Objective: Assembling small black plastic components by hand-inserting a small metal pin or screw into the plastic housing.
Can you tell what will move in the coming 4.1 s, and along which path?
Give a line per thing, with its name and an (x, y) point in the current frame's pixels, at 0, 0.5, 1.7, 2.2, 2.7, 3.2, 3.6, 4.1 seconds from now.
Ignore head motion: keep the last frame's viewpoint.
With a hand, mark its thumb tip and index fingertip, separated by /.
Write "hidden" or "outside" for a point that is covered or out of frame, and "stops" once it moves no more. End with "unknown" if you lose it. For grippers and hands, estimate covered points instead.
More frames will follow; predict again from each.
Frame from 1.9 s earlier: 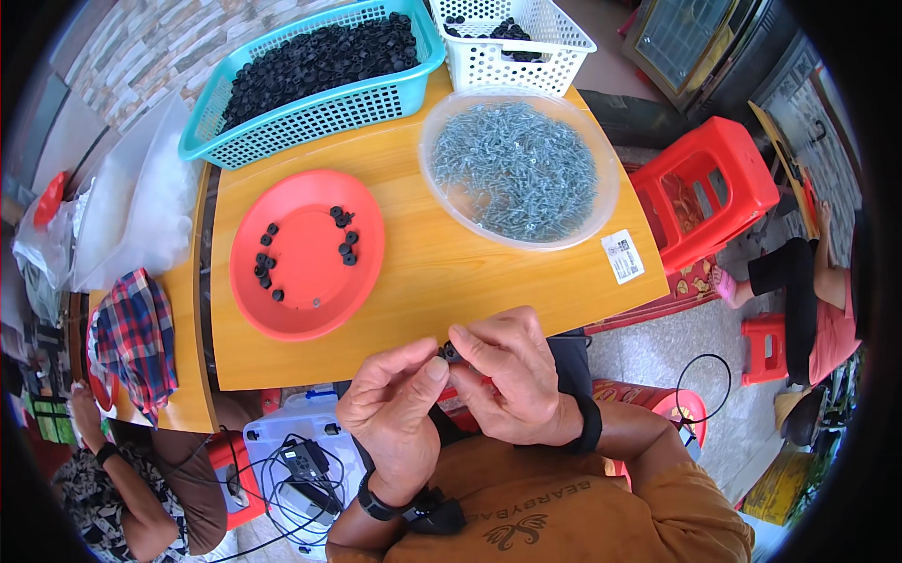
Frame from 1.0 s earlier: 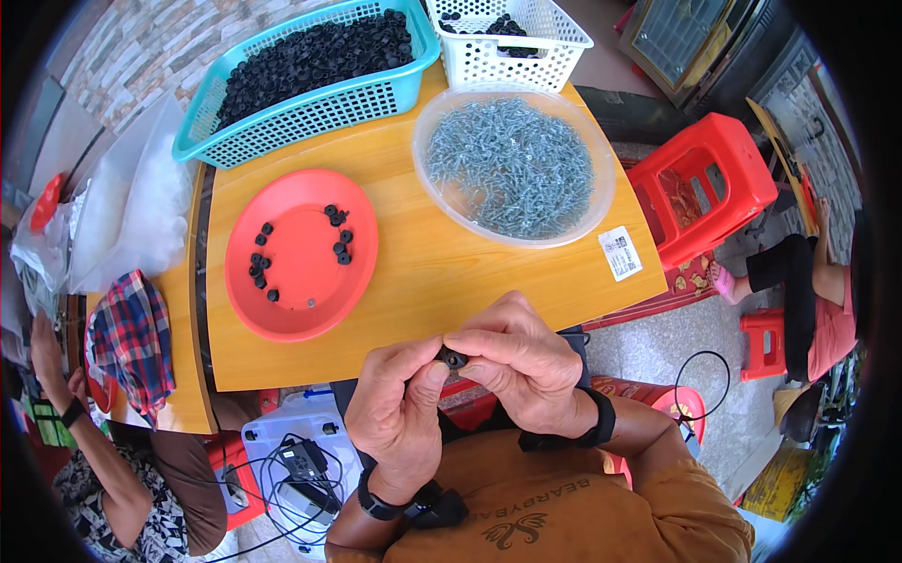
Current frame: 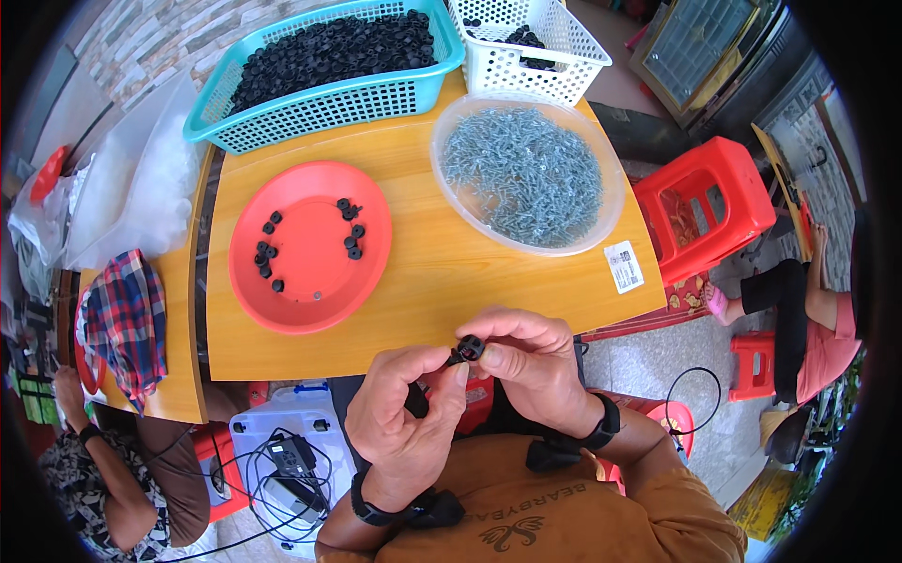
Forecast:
black plastic cap assembly: (469, 348) (466, 341) (462, 349) (456, 353) (457, 354) (454, 351) (445, 344) (446, 343)
left hand: (459, 374)/(441, 357) (458, 365)/(443, 351) (459, 368)/(444, 355) (450, 365)/(434, 352) (452, 365)/(430, 352) (449, 361)/(428, 350) (438, 350)/(425, 341) (428, 346)/(419, 330)
right hand: (486, 358)/(469, 329) (487, 347)/(466, 321) (473, 360)/(467, 336) (464, 364)/(460, 340) (465, 363)/(468, 335) (462, 362)/(465, 336) (452, 358)/(455, 327) (448, 358)/(452, 320)

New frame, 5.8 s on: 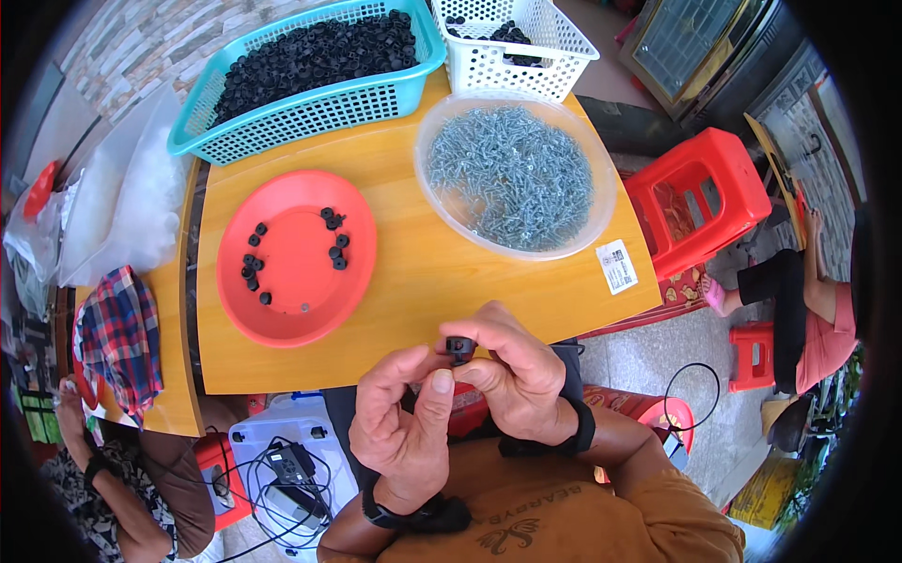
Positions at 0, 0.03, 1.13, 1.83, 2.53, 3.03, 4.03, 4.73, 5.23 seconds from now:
black plastic cap assembly: (459, 348) (460, 347) (456, 339) (447, 334) (445, 338) (449, 337) (457, 347) (458, 345) (455, 354)
left hand: (443, 380)/(414, 354) (445, 380)/(416, 353) (460, 365)/(449, 345) (443, 360)/(437, 343) (441, 363)/(434, 348) (448, 359)/(441, 342) (454, 364)/(439, 341) (450, 365)/(433, 351) (449, 366)/(433, 341)

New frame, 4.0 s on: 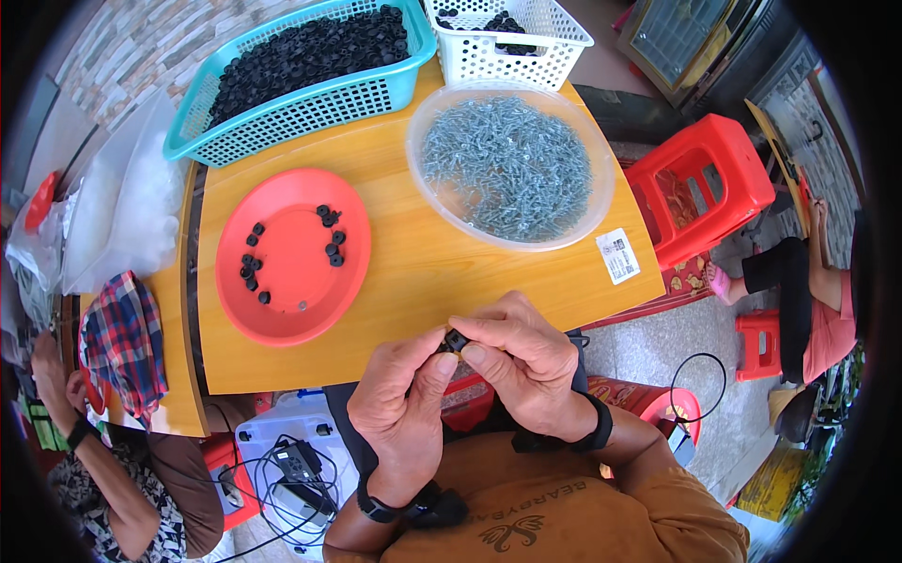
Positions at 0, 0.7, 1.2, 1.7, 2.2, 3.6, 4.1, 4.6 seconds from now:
left hand: (451, 359)/(436, 335) (447, 359)/(430, 345) (445, 360)/(430, 336) (451, 365)/(439, 347) (454, 368)/(439, 351) (423, 341)/(423, 328) (424, 339)/(425, 328) (436, 341)/(433, 331)
right hand: (468, 353)/(462, 323) (472, 348)/(463, 320) (468, 357)/(462, 332) (469, 359)/(465, 338) (466, 364)/(464, 343) (452, 348)/(454, 316) (455, 336)/(453, 307) (455, 342)/(461, 315)

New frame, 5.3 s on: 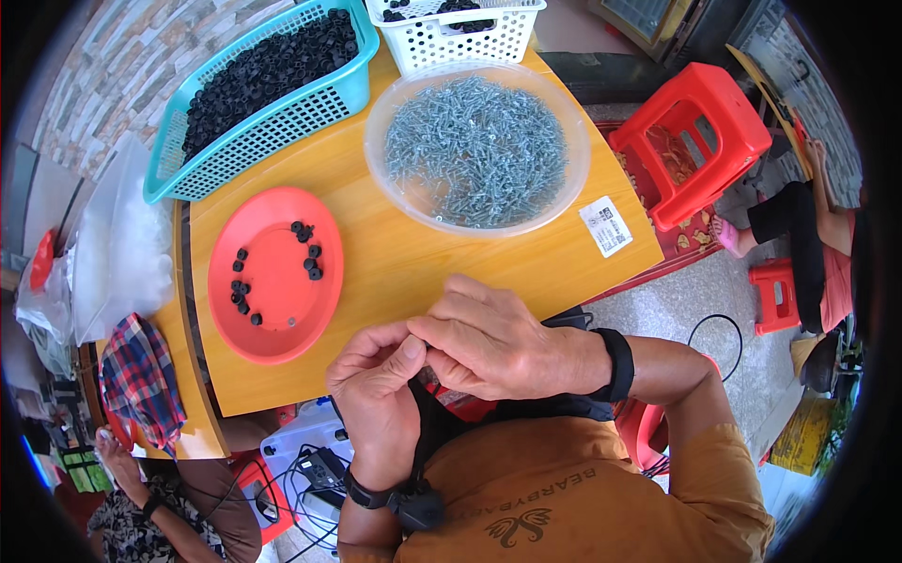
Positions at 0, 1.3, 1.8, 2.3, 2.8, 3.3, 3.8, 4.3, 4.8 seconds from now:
black plastic cap assembly: hidden (419, 344) (431, 348) (433, 353) (420, 347) (413, 337) (413, 320) hidden hidden
left hand: (415, 337)/(410, 326) (399, 347)/(404, 334) (417, 356)/(411, 346) (417, 361)/(412, 346) (411, 358)/(403, 335) (390, 342)/(386, 324) (389, 320)/(401, 308) (381, 324)/(377, 308) (218, 315)/(206, 301)
right hand: (435, 345)/(432, 330) (434, 352)/(427, 329) (446, 351)/(464, 340) (448, 354)/(476, 348) (438, 361)/(442, 340) (434, 351)/(428, 329) (443, 324)/(419, 306) (465, 161)/(455, 157) outside

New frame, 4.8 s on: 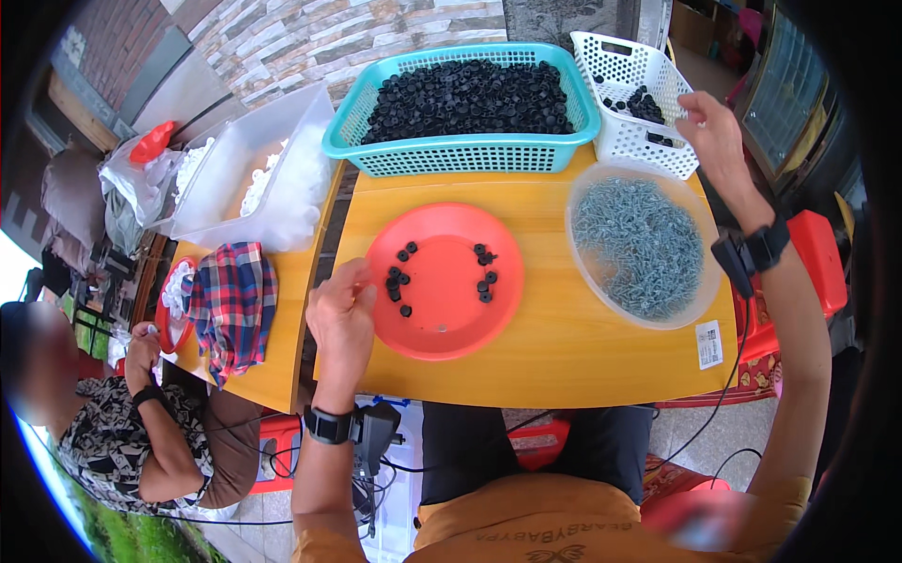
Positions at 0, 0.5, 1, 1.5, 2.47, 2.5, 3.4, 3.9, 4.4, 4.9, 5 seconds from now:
small black plastic insert: (403, 279) (403, 279) (461, 319) (522, 361) (562, 370) (562, 370) (557, 365) (560, 362) (562, 371) stops
small metal pin: hidden hidden hidden hidden hidden hidden hidden (583, 351) (579, 365) (575, 374) (574, 376)
left hand: (368, 286)/(364, 268) (392, 281)/(396, 256) (433, 289)/(437, 271) (522, 365)/(550, 322) (564, 378)/(560, 362) (564, 379)/(561, 362) (563, 373)/(559, 359) (564, 371)/(564, 353) (565, 383)/(564, 363) stops
right hand: (684, 119)/(687, 100) (696, 238)/(689, 232) (683, 305)/(675, 300) (551, 359)/(543, 355) (618, 243)/(615, 244) (614, 246)/(610, 244) (627, 250)/(626, 252) (598, 343)/(594, 340) (583, 369)/(591, 361) (581, 375)/(594, 368) (580, 377)/(595, 371)

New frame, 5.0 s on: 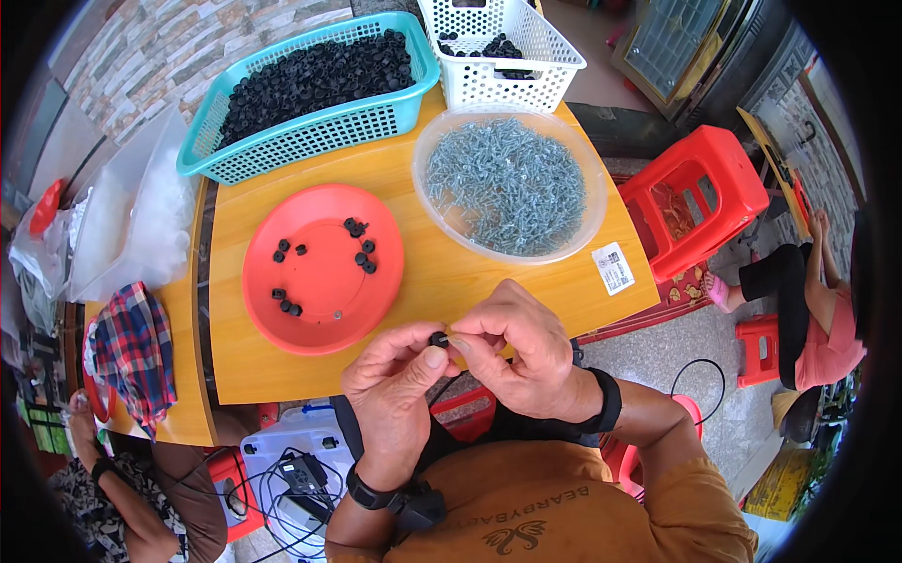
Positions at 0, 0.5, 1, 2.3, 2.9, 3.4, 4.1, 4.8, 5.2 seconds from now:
small black plastic insert: (438, 339) (437, 346) (435, 358) (310, 352) (352, 337) (375, 344) (413, 358) (422, 354) (424, 353)
round black plastic cap: (278, 293) (278, 293) (278, 293) (314, 293) (381, 335) (396, 338) (447, 339) (437, 347) (438, 345)
small metal pin: (448, 339) (449, 346) hidden hidden (360, 331) (383, 338) (425, 354) hidden hidden
left hand: (440, 353)/(432, 329) (437, 358)/(427, 334) (437, 371)/(427, 346) (317, 361)/(320, 345) (352, 345)/(350, 327) (372, 353)/(364, 334) (413, 370)/(402, 346) (431, 368)/(413, 344) (427, 367)/(416, 345)
right hand: (458, 338)/(469, 328) (459, 349)/(461, 339) (454, 357)/(463, 354) (339, 290)/(329, 285) (401, 337)/(382, 325) (410, 352)/(403, 328) (458, 357)/(448, 325) (458, 352)/(439, 326) (461, 350)/(442, 324)

